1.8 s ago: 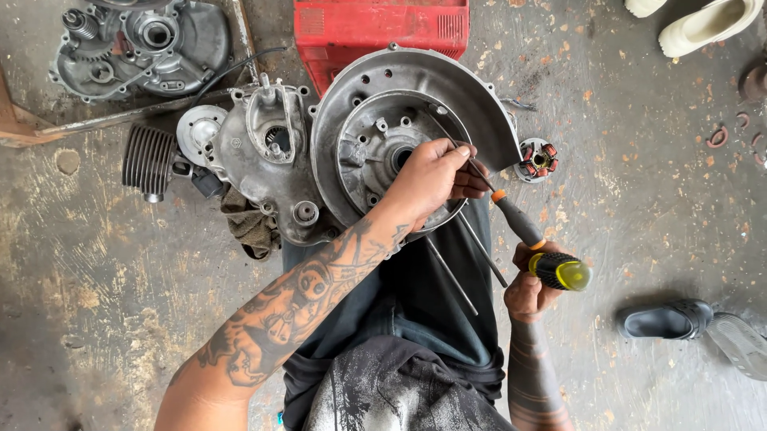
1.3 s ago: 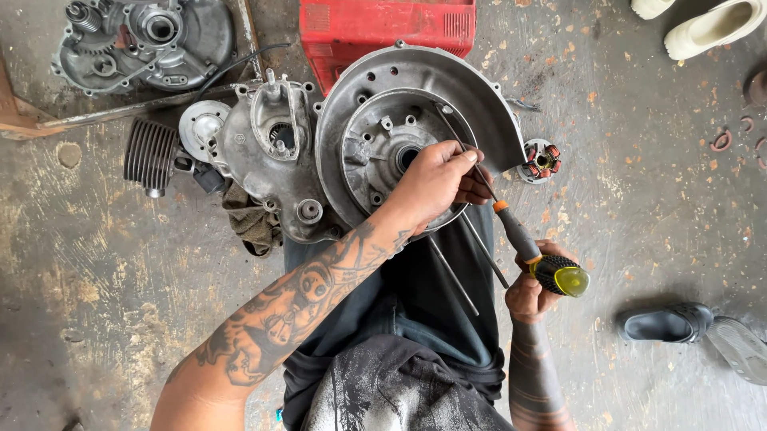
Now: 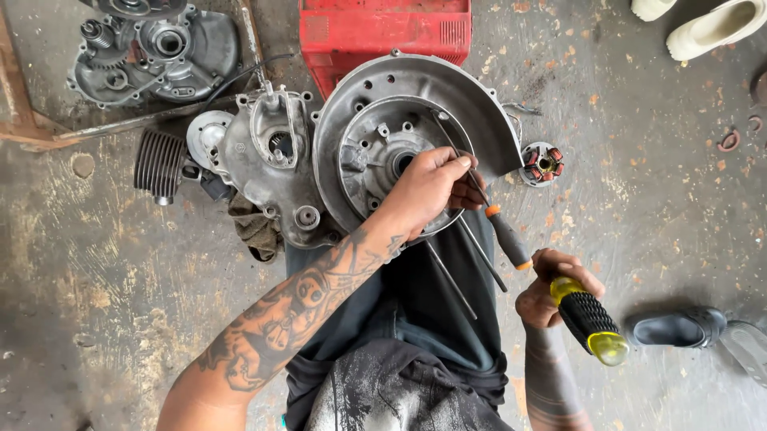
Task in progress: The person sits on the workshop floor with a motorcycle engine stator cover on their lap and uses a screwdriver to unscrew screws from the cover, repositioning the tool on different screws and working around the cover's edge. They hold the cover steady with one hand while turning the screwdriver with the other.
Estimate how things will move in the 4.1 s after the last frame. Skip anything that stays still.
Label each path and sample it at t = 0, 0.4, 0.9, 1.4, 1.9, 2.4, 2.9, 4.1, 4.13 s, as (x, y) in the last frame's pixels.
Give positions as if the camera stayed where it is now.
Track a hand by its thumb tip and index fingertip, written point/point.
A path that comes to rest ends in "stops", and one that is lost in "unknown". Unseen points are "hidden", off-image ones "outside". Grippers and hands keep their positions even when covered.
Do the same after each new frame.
yellow and black screwdriver: (575, 303) (544, 284) (583, 331) (570, 278) (559, 270) (548, 295) (556, 271) (549, 283) (549, 282)
right hand: (553, 285)/(562, 271) (519, 279)/(537, 254) (562, 321)/(580, 297) (548, 287)/(559, 254) (539, 276)/(551, 243) (522, 278)/(549, 267) (526, 278)/(546, 243) (517, 281)/(547, 252) (516, 280)/(546, 251)

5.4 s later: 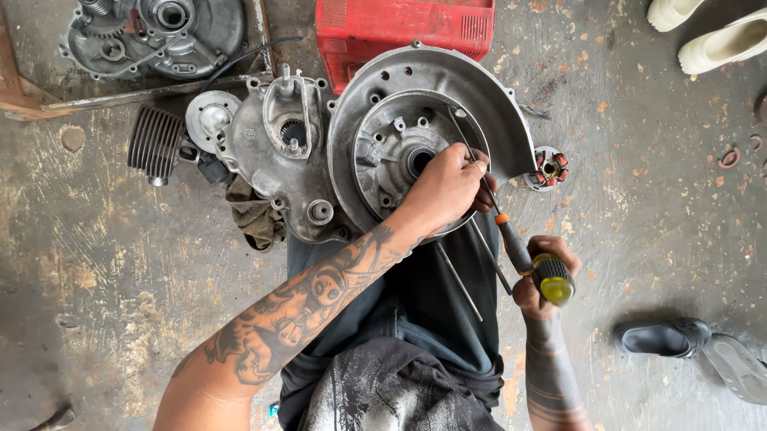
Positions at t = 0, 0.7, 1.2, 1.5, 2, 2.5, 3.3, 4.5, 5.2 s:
grey and orange screwdriver: (499, 214) (493, 214) (496, 219) (496, 215) (496, 217) (497, 218) (498, 218) (495, 180) (490, 181)
yellow and black screwdriver: (549, 272) (577, 289) (574, 287) (566, 279) (561, 278) (543, 274) (543, 271) (544, 301) (540, 299)
left hand: (481, 162)/(487, 165) (478, 162)/(482, 162) (481, 168)/(487, 173) (481, 164)/(486, 167) (480, 167)/(485, 166) (480, 167)/(481, 159) (478, 167)/(478, 157) (525, 240)/(530, 241) (516, 233)/(515, 237)
right hand: (527, 274)/(544, 244) (547, 276)/(566, 265) (552, 279)/(560, 261) (547, 262)/(556, 254) (547, 262)/(553, 252) (520, 260)/(535, 248) (514, 275)/(530, 235) (530, 269)/(551, 259) (528, 266)/(548, 252)

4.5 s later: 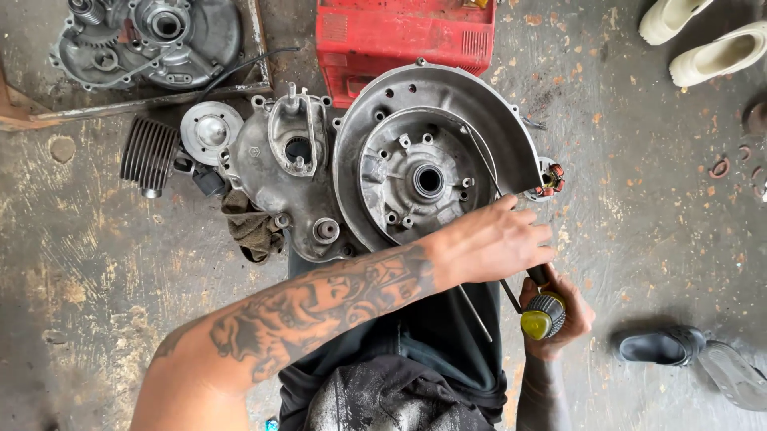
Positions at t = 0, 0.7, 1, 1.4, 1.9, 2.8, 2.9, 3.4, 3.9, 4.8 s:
yellow and black screwdriver: (545, 312) (542, 310) (537, 311) (533, 311) (530, 313) (534, 313) (551, 322) (555, 304) (556, 298) (546, 299)
left hand: (529, 253)/(534, 254) (519, 246)/(518, 250) (521, 243)/(518, 250) (520, 240)/(519, 248) (523, 242)/(520, 250) (516, 244)/(513, 248) (517, 242)/(513, 246) (516, 240)/(511, 246) (515, 241)/(517, 245) (515, 243)/(519, 247)
right hand: (531, 281)/(553, 271) (529, 277)/(549, 264) (528, 274)/(546, 265) (523, 273)/(541, 265) (523, 274)/(539, 267) (508, 278)/(532, 264) (518, 287)/(543, 267) (530, 276)/(536, 273) (527, 275)/(537, 281) (518, 266)/(527, 275)

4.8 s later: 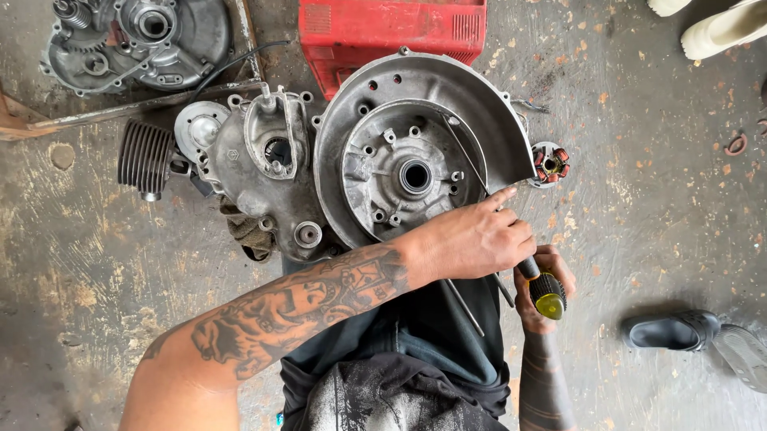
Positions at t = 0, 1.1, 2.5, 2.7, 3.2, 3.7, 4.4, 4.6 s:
grey and orange screwdriver: (488, 194) (488, 196) (483, 198) (482, 209) (474, 209) (467, 207) (487, 207) (488, 208)
left hand: (510, 235)/(514, 239) (510, 239)/(511, 232) (513, 255)/(505, 245) (512, 273)/(500, 265) (505, 265)/(496, 260) (495, 270)/(486, 267) (524, 259)/(521, 256) (523, 259)/(524, 256)
right hand: (516, 257)/(525, 266) (510, 259)/(523, 264) (517, 255)/(527, 263) (515, 253)/(523, 263) (514, 254)/(522, 264) (512, 254)/(520, 264) (497, 266)/(513, 262) (499, 265)/(512, 262)

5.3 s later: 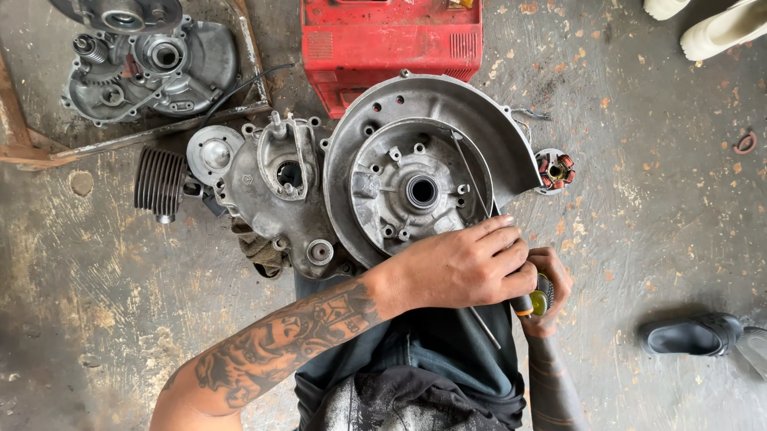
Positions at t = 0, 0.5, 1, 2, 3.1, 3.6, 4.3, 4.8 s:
yellow and black screwdriver: (542, 292) (540, 291) (541, 291) (545, 297) (546, 298) (543, 297) (543, 304) (545, 313)
right hand: (503, 275)/(517, 267) (500, 273)/(517, 266) (501, 269)/(516, 265) (512, 271)/(516, 267) (510, 270)/(517, 269) (516, 265)/(530, 263) (537, 267)/(537, 265) (538, 272)/(538, 274)

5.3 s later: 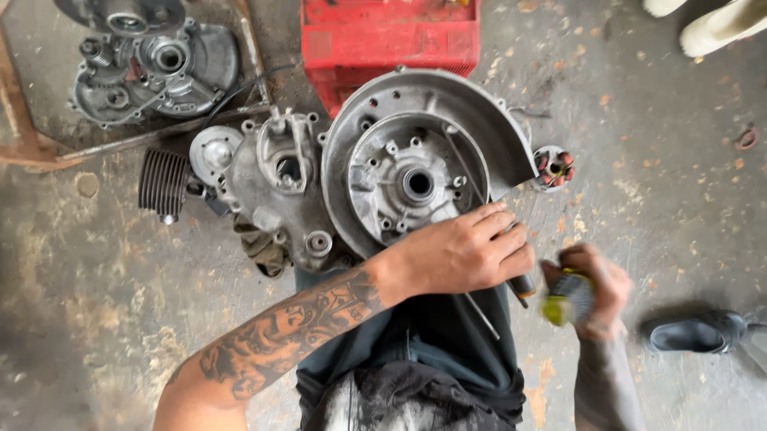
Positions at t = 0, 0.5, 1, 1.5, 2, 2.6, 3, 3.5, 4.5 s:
yellow and black screwdriver: (572, 293) (560, 312) (557, 312) (589, 304) (592, 312) (557, 302) (628, 346) (588, 314) (584, 299)
right hand: (542, 269)/(561, 267) (529, 267)/(545, 277) (532, 269)/(544, 273) (552, 271)/(564, 273) (557, 276)/(575, 281) (533, 261)/(547, 270) (606, 313)/(616, 313) (553, 277)/(569, 277) (550, 268)/(564, 276)

